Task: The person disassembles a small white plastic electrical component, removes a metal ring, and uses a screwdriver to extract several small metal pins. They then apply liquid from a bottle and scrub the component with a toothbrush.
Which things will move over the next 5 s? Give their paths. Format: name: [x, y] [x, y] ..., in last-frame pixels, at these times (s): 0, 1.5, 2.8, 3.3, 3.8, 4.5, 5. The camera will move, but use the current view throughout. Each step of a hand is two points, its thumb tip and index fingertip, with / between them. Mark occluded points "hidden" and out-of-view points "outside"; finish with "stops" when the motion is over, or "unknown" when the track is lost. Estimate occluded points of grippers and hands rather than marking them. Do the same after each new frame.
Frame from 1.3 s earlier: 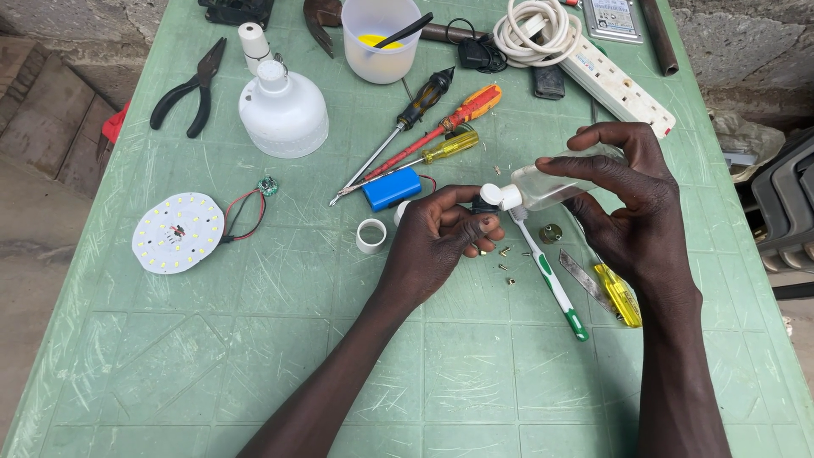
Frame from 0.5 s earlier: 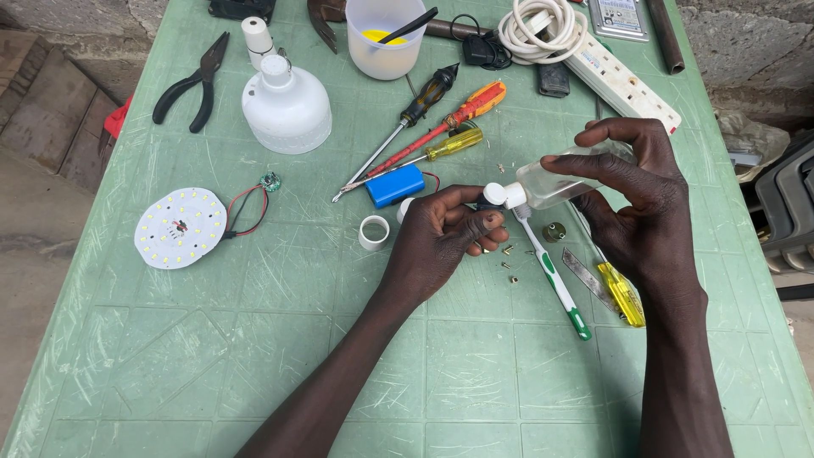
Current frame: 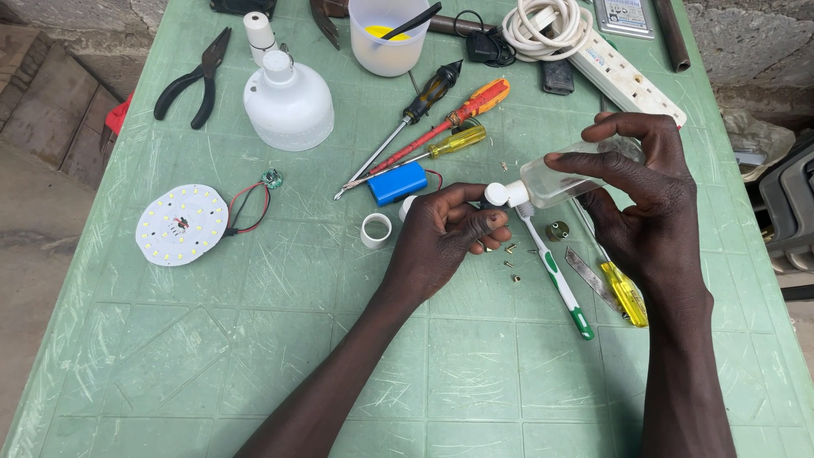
clear bottle with white flip cap: [566, 174] [573, 172] [637, 138] [570, 148] [545, 151] stops
white and green toothbrush: [553, 268] [553, 268] [553, 268] [553, 268] [553, 268] [576, 270] [536, 271]
left hand: [500, 213]/[503, 196] [499, 215]/[501, 185] [504, 216]/[510, 178] [498, 211]/[504, 177] [495, 212]/[494, 180] [495, 224]/[485, 177] [493, 225]/[491, 191]
right hand: [565, 175]/[554, 159] [560, 179]/[560, 154] [607, 161]/[637, 119] [547, 159]/[576, 132] [609, 168]/[651, 139] [595, 313]/[580, 300] [542, 294]/[540, 292]

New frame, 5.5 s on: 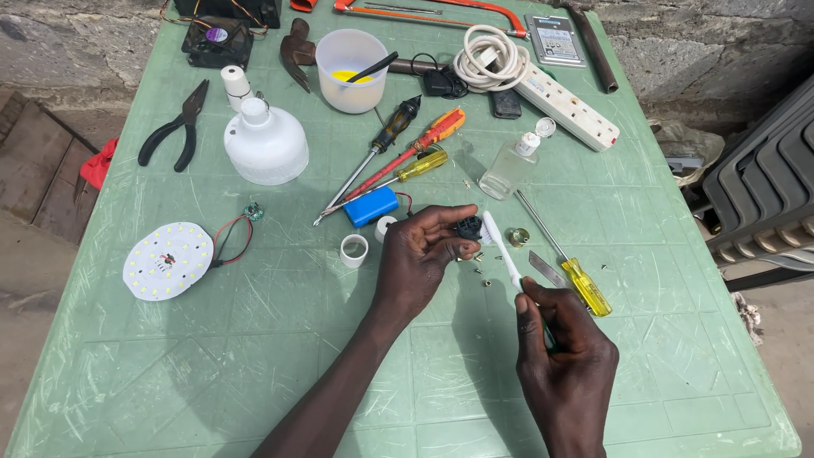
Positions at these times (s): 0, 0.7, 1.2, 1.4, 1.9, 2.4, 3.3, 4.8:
small black round socket insert: [468, 228] [464, 232] [459, 236] [470, 240] [457, 236] [474, 235] [474, 230] [481, 238]
white and green toothbrush: [518, 281] [515, 289] [506, 293] [513, 280] [511, 303] [518, 296] [515, 285] [520, 289]
left hand: [476, 243]/[474, 209] [467, 245]/[471, 214] [462, 254]/[462, 218] [472, 259]/[475, 221] [461, 255]/[472, 214] [473, 244]/[488, 208] [472, 242]/[474, 207] [482, 249]/[491, 219]
right hand: [523, 303]/[525, 309] [519, 309]/[521, 312] [512, 315]/[512, 316] [516, 297]/[517, 298] [515, 325]/[515, 316] [522, 314]/[521, 316] [515, 308]/[514, 312] [522, 312]/[525, 311]

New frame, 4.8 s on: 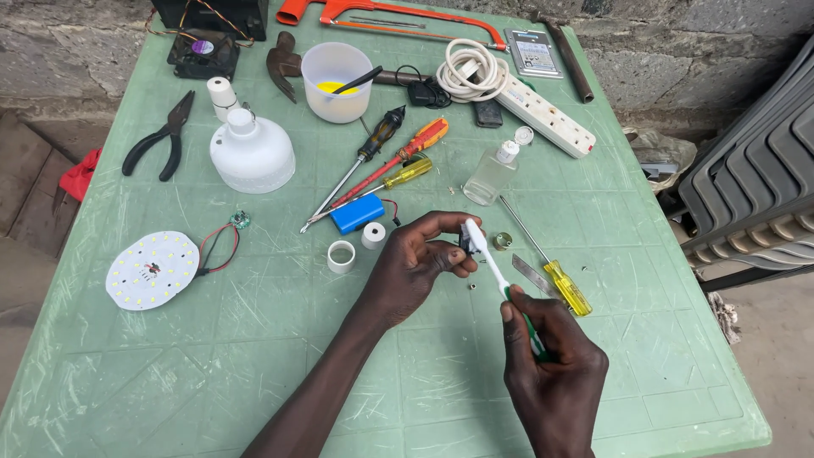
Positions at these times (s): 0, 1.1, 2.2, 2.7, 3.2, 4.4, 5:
small black round socket insert: [467, 240] [457, 249] [467, 254] [473, 257] [469, 246] [454, 226] [457, 236]
white and green toothbrush: [505, 289] [512, 305] [568, 313] [566, 319] [522, 304] [505, 287] [508, 295]
left hand: [467, 251]/[476, 222] [458, 265]/[462, 227] [468, 269]/[463, 245] [466, 270]/[465, 243] [465, 254]/[464, 234] [453, 234]/[451, 219] [456, 240]/[464, 219]
right hand: [508, 312]/[510, 311] [516, 328]/[517, 324] [573, 331]/[579, 320] [571, 337]/[576, 326] [525, 327]/[530, 317] [507, 306]/[512, 305] [515, 315]/[513, 301]

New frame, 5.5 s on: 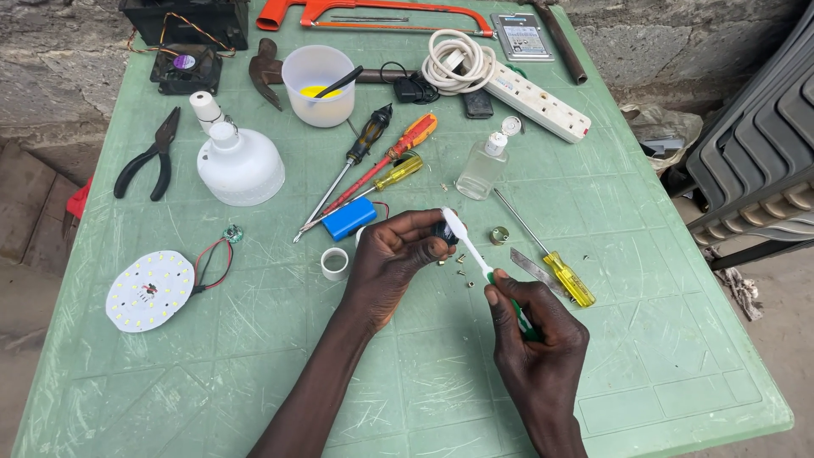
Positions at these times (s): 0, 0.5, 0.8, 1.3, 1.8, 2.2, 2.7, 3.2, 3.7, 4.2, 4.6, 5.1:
small black round socket insert: [446, 233] [435, 222] [435, 229] [438, 224] [438, 227] [437, 223] [438, 224] [432, 225] [429, 219] [420, 215] [435, 225] [422, 214]
white and green toothbrush: [490, 274] [505, 292] [489, 288] [494, 287] [495, 285] [490, 287] [498, 283] [481, 285] [510, 285] [488, 300] [497, 260] [506, 282]
left hand: [447, 244]/[450, 213] [428, 225]/[449, 198] [430, 233]/[452, 208] [439, 232]/[449, 202] [445, 233]/[454, 204] [444, 233]/[450, 201] [437, 230]/[447, 199] [434, 231]/[450, 204] [422, 224]/[445, 192] [409, 216]/[425, 196] [422, 223]/[444, 205] [404, 208]/[434, 191]
right hand: [490, 293]/[494, 291] [509, 315]/[511, 304] [493, 309]/[496, 307] [499, 306]/[499, 299] [499, 306]/[499, 300] [494, 309]/[495, 303] [505, 308]/[507, 294] [486, 307]/[487, 303] [514, 308]/[518, 302] [493, 323]/[493, 318] [500, 282]/[502, 277] [514, 301]/[507, 290]

